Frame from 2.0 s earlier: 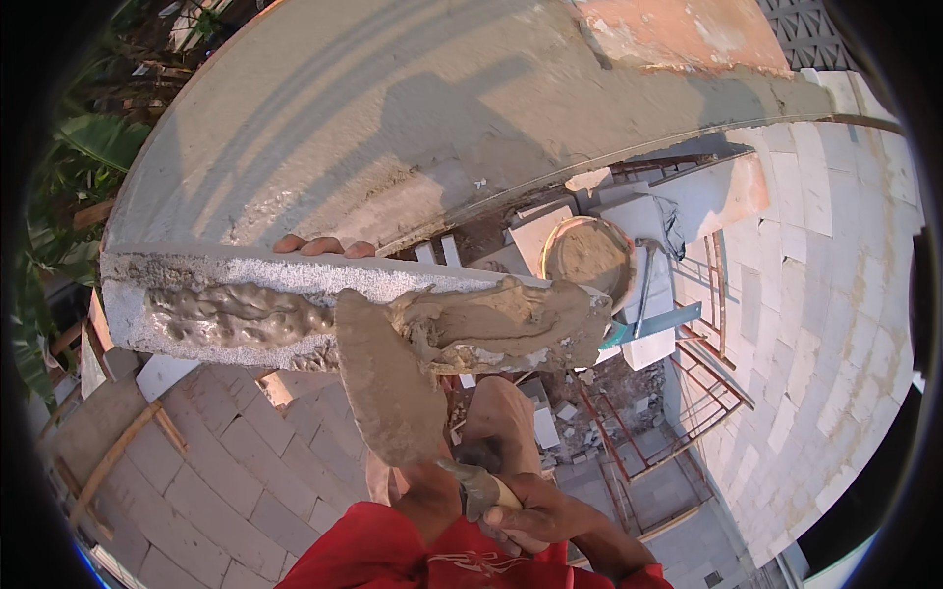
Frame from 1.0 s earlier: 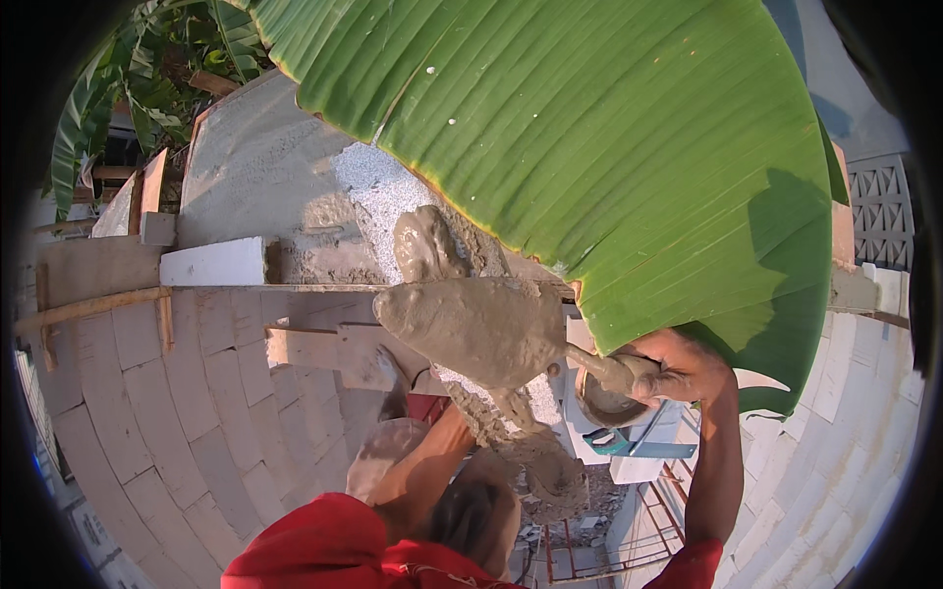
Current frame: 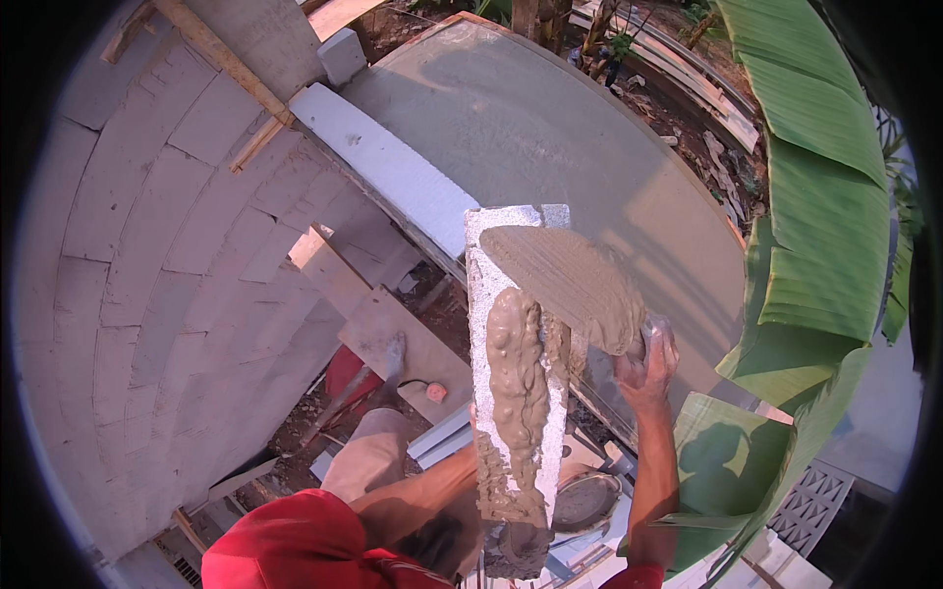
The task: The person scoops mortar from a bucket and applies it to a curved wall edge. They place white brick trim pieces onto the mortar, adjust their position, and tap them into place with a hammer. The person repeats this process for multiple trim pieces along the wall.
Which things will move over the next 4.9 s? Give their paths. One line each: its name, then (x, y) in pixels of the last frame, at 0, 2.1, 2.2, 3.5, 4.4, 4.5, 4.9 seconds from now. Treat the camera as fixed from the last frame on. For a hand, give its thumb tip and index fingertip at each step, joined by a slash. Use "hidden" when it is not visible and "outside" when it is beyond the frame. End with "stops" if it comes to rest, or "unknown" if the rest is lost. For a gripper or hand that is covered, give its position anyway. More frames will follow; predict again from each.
long white brick block: (519, 375) (524, 389) (527, 382) (538, 324) (551, 346) stops
trowel with wooden handle: (582, 294) (549, 507) stops
left hand: (514, 387)/(553, 392) (493, 380)/(515, 353) (503, 374)/(521, 349) (550, 342)/(503, 339) (476, 257)/(480, 212) (475, 270)/(482, 225) (466, 268)/(474, 226)
right hand: (616, 340)/(635, 314) (622, 535)/(643, 541) (628, 529)/(652, 538) (611, 439)/(618, 403) (594, 430)/(602, 393) (596, 430)/(603, 393) (650, 459)/(669, 445)

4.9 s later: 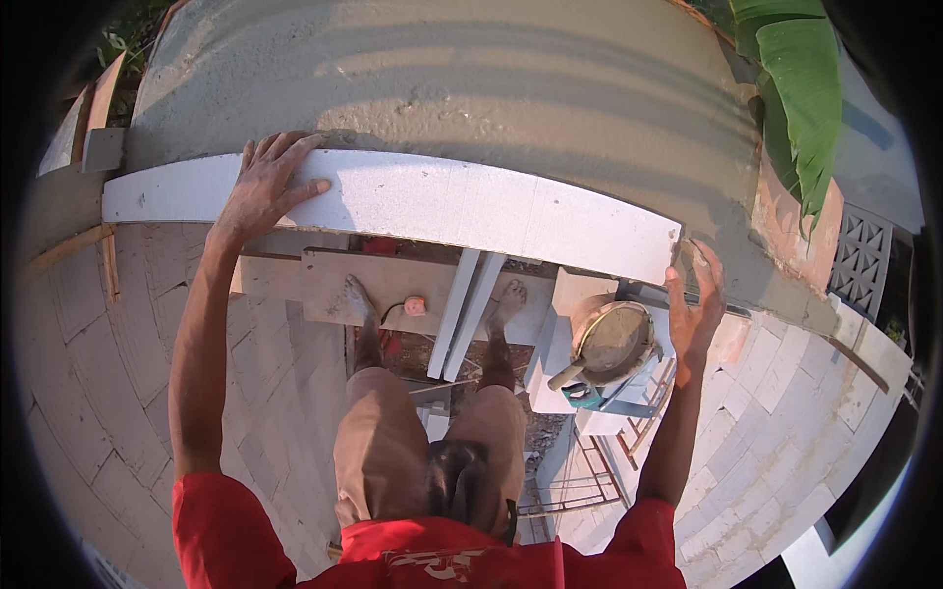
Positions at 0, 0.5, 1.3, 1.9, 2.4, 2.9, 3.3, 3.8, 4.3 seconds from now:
trowel with wooden handle: (598, 353) (598, 353) (598, 353) (598, 353) (598, 353) (595, 355) (616, 381) (571, 414) (544, 412)
left hand: (327, 187)/(313, 141) (313, 183)/(304, 138) (344, 181)/(341, 119) (509, 232)/(521, 160) (502, 226)/(513, 146) (502, 221)/(507, 135) (504, 208)/(504, 130) unknown
right hand: (668, 268)/(683, 241) (646, 257)/(668, 230) (661, 293)/(684, 278) (500, 430)/(510, 426) (525, 409)/(529, 411) (550, 370)/(549, 379) (562, 405)/(554, 407) (521, 441)/(507, 444) (480, 428)/(493, 439)

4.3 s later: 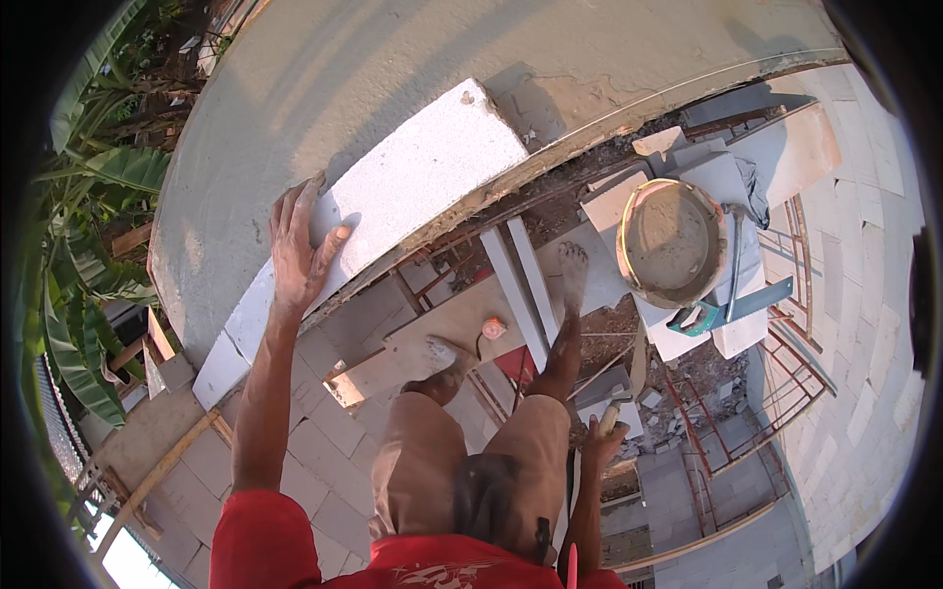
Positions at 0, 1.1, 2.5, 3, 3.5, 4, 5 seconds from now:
trowel with wooden handle: (637, 371) (362, 381) (297, 418) (263, 414) (657, 118) (583, 19) (257, 253)
left hand: (354, 232)/(319, 180) (369, 233)/(345, 179) (367, 232)/(350, 174) (280, 232)/(271, 191) (317, 245)/(293, 215) (349, 263)/(292, 250) (274, 345)/(236, 327)
right hand: (597, 415)/(619, 419) (442, 419)/(474, 401) (329, 467)/(360, 448) (421, 500)/(450, 454) (709, 291)/(727, 264) (724, 152)/(719, 108) (255, 186)/(277, 169)

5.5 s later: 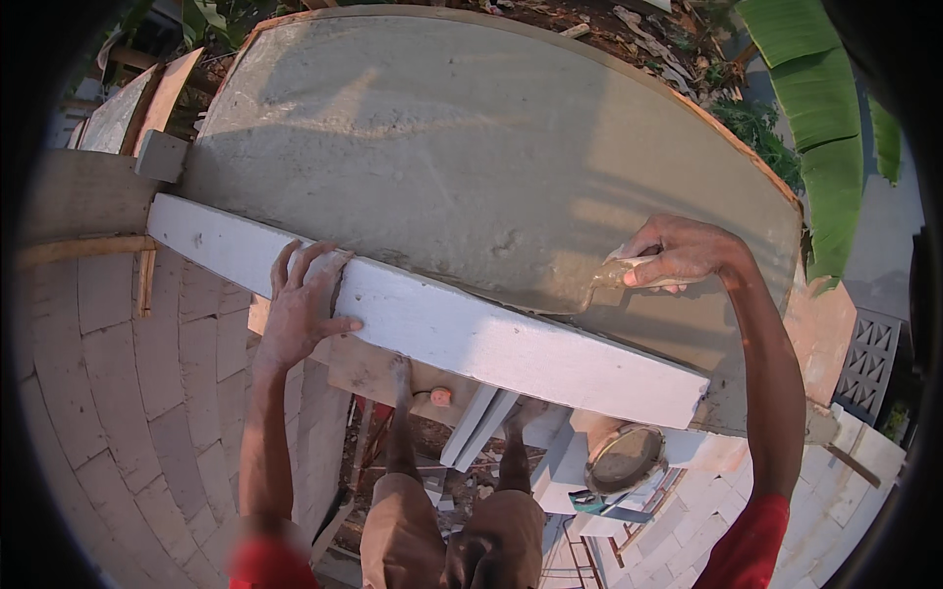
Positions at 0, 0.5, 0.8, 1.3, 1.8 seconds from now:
trowel with wooden handle: (553, 305) (728, 383) (739, 365) (439, 262) (435, 289)
left hand: (362, 332)/(344, 256) (357, 333)/(336, 255) (348, 321)/(308, 253) (300, 311)/(280, 276) (266, 335)/(248, 306)
right hand: (629, 285)/(632, 281) (793, 385)/(780, 362) (798, 404)/(787, 359) (556, 306)/(539, 241) (548, 360)/(516, 306)

